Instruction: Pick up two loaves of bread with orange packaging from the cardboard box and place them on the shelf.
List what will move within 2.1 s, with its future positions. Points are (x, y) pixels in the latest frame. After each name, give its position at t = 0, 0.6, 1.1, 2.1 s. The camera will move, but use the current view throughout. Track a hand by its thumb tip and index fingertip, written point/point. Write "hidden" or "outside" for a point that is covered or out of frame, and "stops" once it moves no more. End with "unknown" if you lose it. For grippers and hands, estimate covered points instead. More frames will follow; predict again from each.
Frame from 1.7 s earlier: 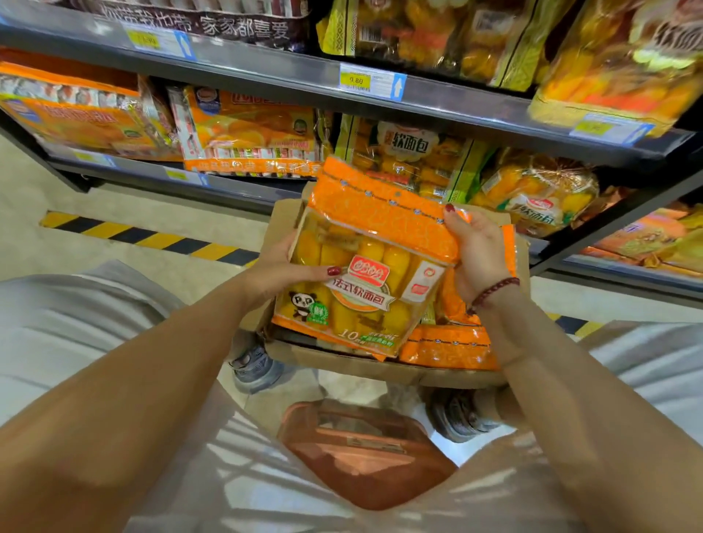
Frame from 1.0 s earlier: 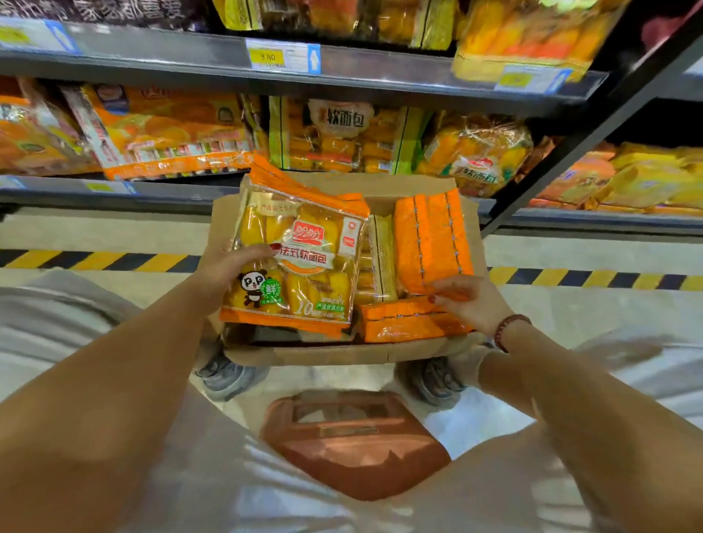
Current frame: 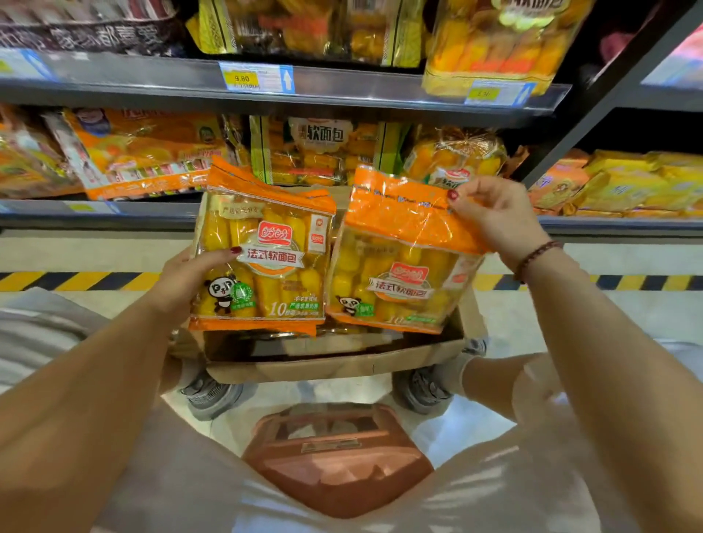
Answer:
orange bread pack with panda: (265, 253) (281, 264) (278, 264) (215, 21)
orange bread pack with panda: (404, 255) (398, 273) (398, 278) (516, 84)
left hand: (239, 249)/(236, 245) (264, 261)/(255, 256) (265, 260)/(253, 259) (144, 1)/(144, 0)
right hand: (447, 199)/(453, 200) (425, 206)/(435, 200) (399, 289)/(454, 232) (600, 97)/outside

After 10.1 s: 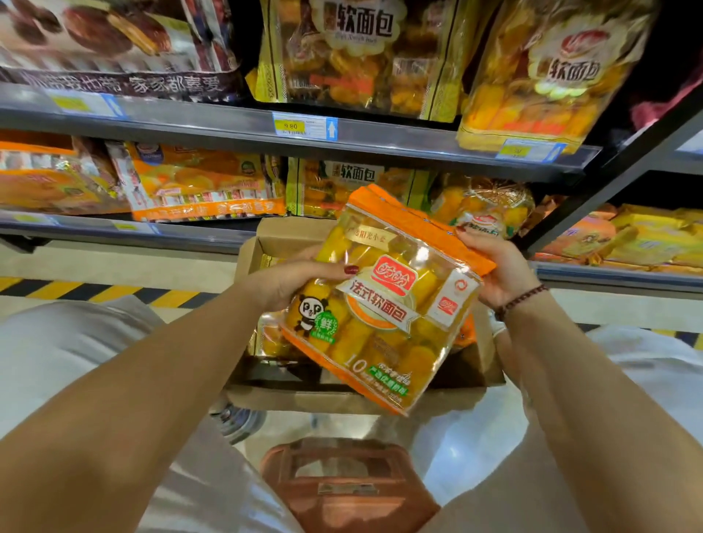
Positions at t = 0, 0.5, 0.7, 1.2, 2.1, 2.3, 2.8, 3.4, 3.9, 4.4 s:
orange bread pack with panda: (384, 299) (348, 277) (349, 292) (330, 297) (327, 306) (326, 304) (314, 252) (268, 103) outside outside
orange bread pack with panda: (467, 330) (467, 330) (467, 330) (447, 288) (444, 290) (442, 298) (497, 263) (671, 110) outside outside
left hand: (355, 284)/(362, 263) (322, 259)/(321, 258) (338, 276)/(316, 258) (328, 288)/(304, 268) (326, 303)/(311, 272) (323, 300)/(302, 272) (302, 261)/(277, 226) (123, 80)/outside unknown
right hand: (451, 238)/(432, 236) (387, 286)/(390, 280) (381, 296)/(393, 287) (431, 318)/(464, 293) (428, 329)/(447, 301) (440, 319)/(454, 296) (526, 258)/(544, 235) outside outside outside

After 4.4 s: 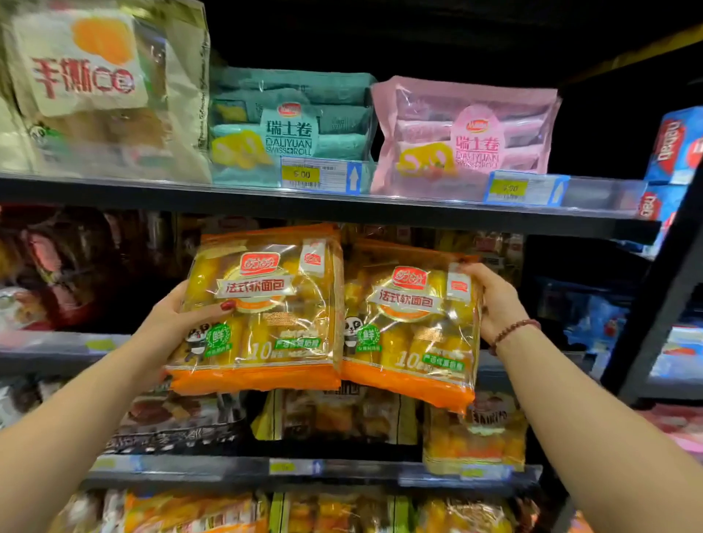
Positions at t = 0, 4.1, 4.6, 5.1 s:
orange bread pack with panda: (261, 310) (373, 264) stops
orange bread pack with panda: (409, 321) (478, 275) (488, 274) (487, 272)
left hand: (233, 313)/(233, 278) (467, 286)/(438, 246) (474, 289)/(435, 235) (479, 300)/(481, 245)

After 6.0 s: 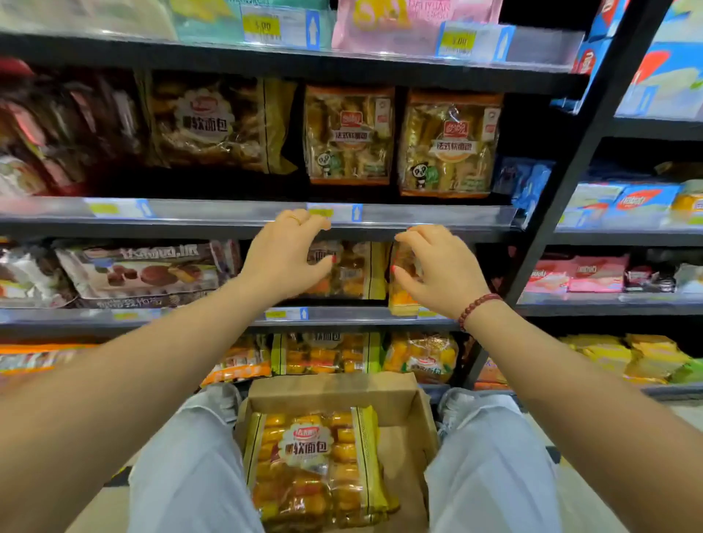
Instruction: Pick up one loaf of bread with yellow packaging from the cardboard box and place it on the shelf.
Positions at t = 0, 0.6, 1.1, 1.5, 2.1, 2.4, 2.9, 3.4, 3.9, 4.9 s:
yellow soft bread pack: (313, 466) (313, 466) (313, 466) (313, 458) (324, 458) (324, 455) (324, 462) (325, 455) (318, 397) (189, 172)
left hand: (331, 255)/(327, 223) (286, 397)/(279, 369) (282, 459)/(266, 433) (282, 470)/(259, 446) (293, 479)/(273, 442) (299, 466)/(275, 434) (298, 485)/(277, 446) (292, 476)/(271, 428) (284, 427)/(258, 366) (135, 190)/(129, 132)
right hand: (394, 269)/(398, 239) (353, 395)/(358, 371) (360, 456)/(369, 436) (364, 453)/(370, 459) (376, 455)/(386, 449) (353, 469)/(383, 430) (354, 479)/(374, 433) (359, 474)/(382, 417) (367, 421)/(390, 353) (245, 183)/(270, 125)

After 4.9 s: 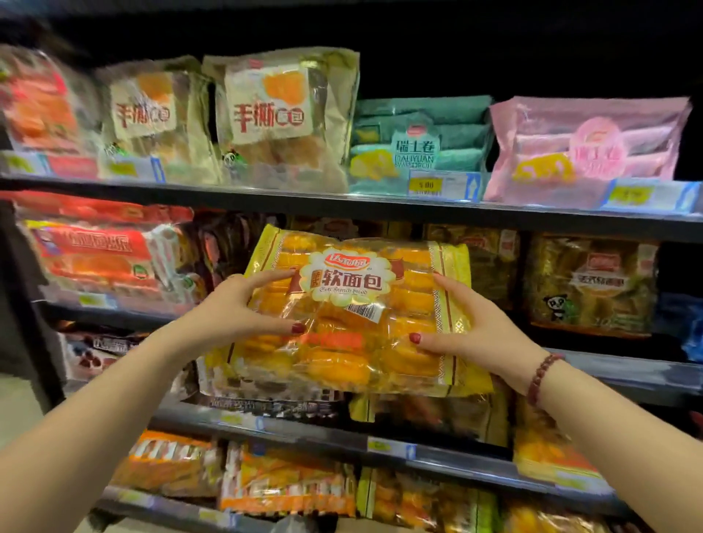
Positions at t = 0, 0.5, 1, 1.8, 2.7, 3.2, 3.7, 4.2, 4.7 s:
yellow soft bread pack: (351, 313) (335, 274) (329, 253) (335, 244) (333, 254) (333, 254) hidden hidden hidden
left hand: (302, 327)/(302, 271) (304, 280)/(295, 252) (301, 270)/(292, 223) (323, 282)/(326, 237) (355, 345)/(358, 303) (398, 504)/(393, 450) outside outside outside
right hand: (416, 338)/(427, 270) (376, 276)/(390, 240) (357, 282)/(374, 229) (353, 294)/(347, 247) (428, 359)/(429, 314) outside/(492, 488) outside outside outside

